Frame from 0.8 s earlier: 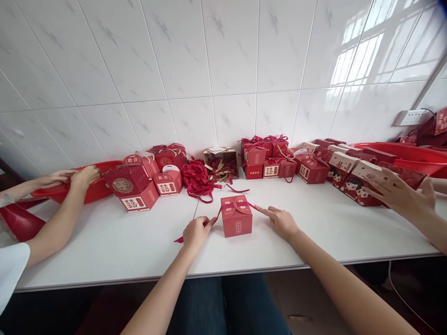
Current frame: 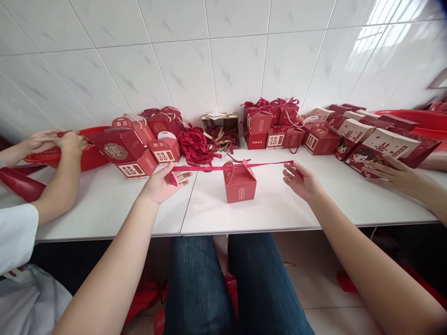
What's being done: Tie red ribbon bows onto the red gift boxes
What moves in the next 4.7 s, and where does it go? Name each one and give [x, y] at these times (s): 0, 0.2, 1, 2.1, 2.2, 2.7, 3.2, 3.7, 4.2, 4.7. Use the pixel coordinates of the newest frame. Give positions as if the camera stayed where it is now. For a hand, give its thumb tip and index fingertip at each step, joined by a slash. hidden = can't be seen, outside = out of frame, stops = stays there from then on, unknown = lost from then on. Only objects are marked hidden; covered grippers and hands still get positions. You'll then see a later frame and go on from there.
red gift box with gold characters on its flaps: [240, 182] [240, 181] [233, 171] [219, 140] [219, 140] [222, 143] [220, 148] [219, 154] [222, 165] [233, 182]
red satin ribbon: [237, 167] [238, 164] [218, 141] [217, 120] [217, 120] [214, 121] [228, 109] [224, 123] [225, 134] [232, 172]
left hand: [176, 160]/[179, 167] [168, 142]/[178, 150] [210, 109]/[202, 103] [219, 102]/[216, 101] [218, 101]/[215, 102] [210, 96]/[206, 96] [228, 112]/[218, 111] [221, 121]/[218, 115] [200, 133]/[194, 114] [201, 171]/[200, 170]
right hand: [294, 163]/[292, 167] [294, 153]/[296, 159] [257, 117]/[263, 103] [254, 104]/[253, 97] [253, 101]/[252, 94] [255, 98]/[255, 98] [236, 112]/[232, 116] [237, 117]/[229, 121] [261, 125]/[254, 126] [276, 162]/[276, 162]

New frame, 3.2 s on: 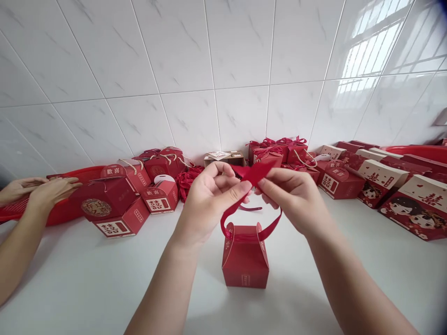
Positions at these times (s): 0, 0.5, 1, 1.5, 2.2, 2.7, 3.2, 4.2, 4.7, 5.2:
red gift box with gold characters on its flaps: [245, 259] [242, 263] [246, 278] [251, 261] [255, 267] [275, 318] [261, 305] [263, 282] [257, 271] [254, 269]
red satin ribbon: [250, 177] [243, 193] [244, 208] [249, 243] [253, 250] [267, 281] [260, 271] [264, 256] [253, 251] [252, 250]
left hand: [251, 183]/[235, 178] [238, 188]/[233, 179] [209, 205]/[200, 179] [206, 244]/[205, 240] [223, 253]/[224, 256] [233, 303]/[238, 306] [253, 259]/[259, 270] [251, 258]/[262, 254] [233, 247]/[232, 250] [227, 243]/[229, 252]
right hand: [259, 180]/[254, 184] [262, 187]/[251, 192] [294, 193]/[284, 193] [310, 228]/[306, 223] [289, 255]/[301, 265] [271, 252]/[280, 262] [273, 256]/[281, 269] [269, 261]/[272, 256] [278, 255]/[284, 258] [279, 253]/[281, 259]

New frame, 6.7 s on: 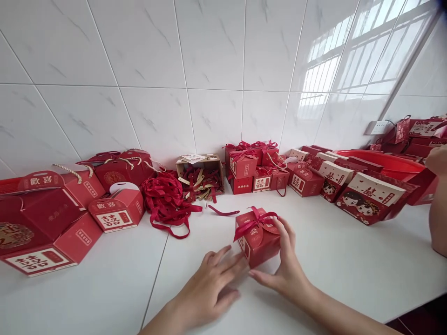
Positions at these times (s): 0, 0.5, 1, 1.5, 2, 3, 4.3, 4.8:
red gift box with gold characters on its flaps: [258, 238] [281, 166] [266, 166] stops
red satin ribbon: [257, 221] [279, 155] [266, 151] stops
red floral gift bag: hidden hidden hidden hidden hidden [234, 280] [342, 208] [342, 208]
red satin ribbon: hidden hidden hidden hidden hidden hidden [210, 288] [220, 303]
left hand: [234, 291]/[251, 260] [241, 321]/[249, 266] [237, 307]/[246, 263] [224, 276]/[230, 253] [181, 244]/[181, 242] [215, 265]/[215, 242] outside [70, 234]/[0, 235]
right hand: [252, 264]/[273, 218] [268, 175]/[294, 157] [265, 175]/[281, 164] [231, 216]/[228, 203] [204, 261]/[194, 259] [246, 299]/[240, 250] [234, 245]/[231, 241] [250, 224]/[249, 220]

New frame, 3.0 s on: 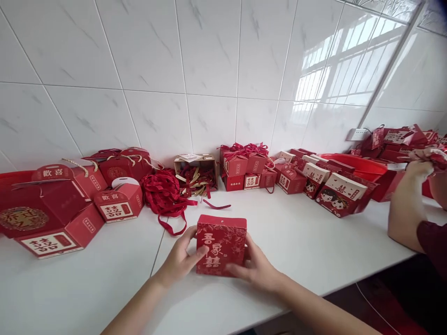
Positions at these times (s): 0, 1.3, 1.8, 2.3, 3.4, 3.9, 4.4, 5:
red floral gift bag: [221, 246] [309, 204] stops
red satin ribbon: hidden [203, 262] [211, 280] [254, 228] [243, 238] [233, 240] [236, 247] [234, 251]
red gift box with round gold emblem: [35, 208] [35, 208] [35, 208] outside [204, 247] [208, 248] [208, 251] [206, 262]
left hand: [207, 244]/[208, 227] [181, 294]/[177, 304] [85, 217]/[27, 217] [38, 220]/outside [206, 241]/[208, 223] [207, 242]/[204, 227] [204, 243]/[209, 228] [199, 236]/[203, 240]
right hand: [231, 266]/[229, 233] [224, 231]/[222, 228] [239, 216]/[238, 212] [280, 185]/[280, 184] [216, 212]/[222, 220] [214, 209]/[221, 218] [214, 227]/[227, 229] [208, 235]/[217, 236]

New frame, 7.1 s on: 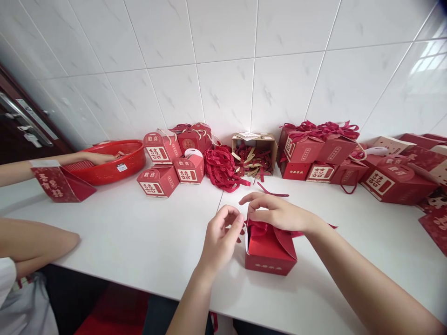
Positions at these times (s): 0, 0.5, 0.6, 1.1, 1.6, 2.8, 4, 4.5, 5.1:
red satin ribbon: [259, 228] [259, 231] [259, 227] [265, 224] [273, 233] [261, 236] [262, 233] stops
red gift box with round gold emblem: [270, 248] [273, 251] [271, 249] [268, 244] [264, 251] [259, 253] stops
left hand: [244, 214]/[241, 224] [246, 214]/[245, 228] [240, 215]/[238, 229] [241, 209]/[238, 218] [251, 221]/[236, 240] [237, 239]/[234, 241] [212, 241]/[207, 241] [216, 233]/[219, 226] [205, 227]/[204, 231]
right hand: [253, 215]/[255, 227] [251, 217]/[254, 229] [254, 214]/[259, 224] [288, 221]/[292, 240] [300, 246]/[299, 252] [316, 254]/[331, 273] [333, 245]/[334, 264] [303, 254]/[297, 250] [329, 237]/[336, 239]

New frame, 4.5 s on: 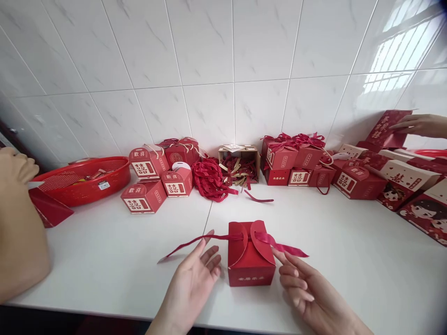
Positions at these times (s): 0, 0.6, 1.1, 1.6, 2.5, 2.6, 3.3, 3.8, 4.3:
red satin ribbon: [250, 237] [250, 236] [248, 234] [234, 205] [252, 202] [252, 201] [249, 243] [250, 242] [255, 258]
red gift box with round gold emblem: [250, 254] [250, 254] [250, 258] [254, 275] [256, 269] [256, 269] [250, 260] [252, 259] [257, 274]
left hand: [207, 243]/[210, 236] [196, 238]/[194, 242] [181, 193]/[182, 190] [234, 157]/[242, 161] [255, 210]/[256, 217] [247, 200]/[248, 222] [167, 297]/[166, 285] [240, 247]/[229, 246] [223, 280]/[227, 283]
right hand: [288, 254]/[284, 251] [308, 234]/[314, 236] [315, 204]/[310, 206] [273, 174]/[270, 179] [278, 201]/[259, 206] [279, 203]/[258, 206] [333, 246]/[326, 246] [267, 241]/[275, 241] [296, 257]/[315, 276]

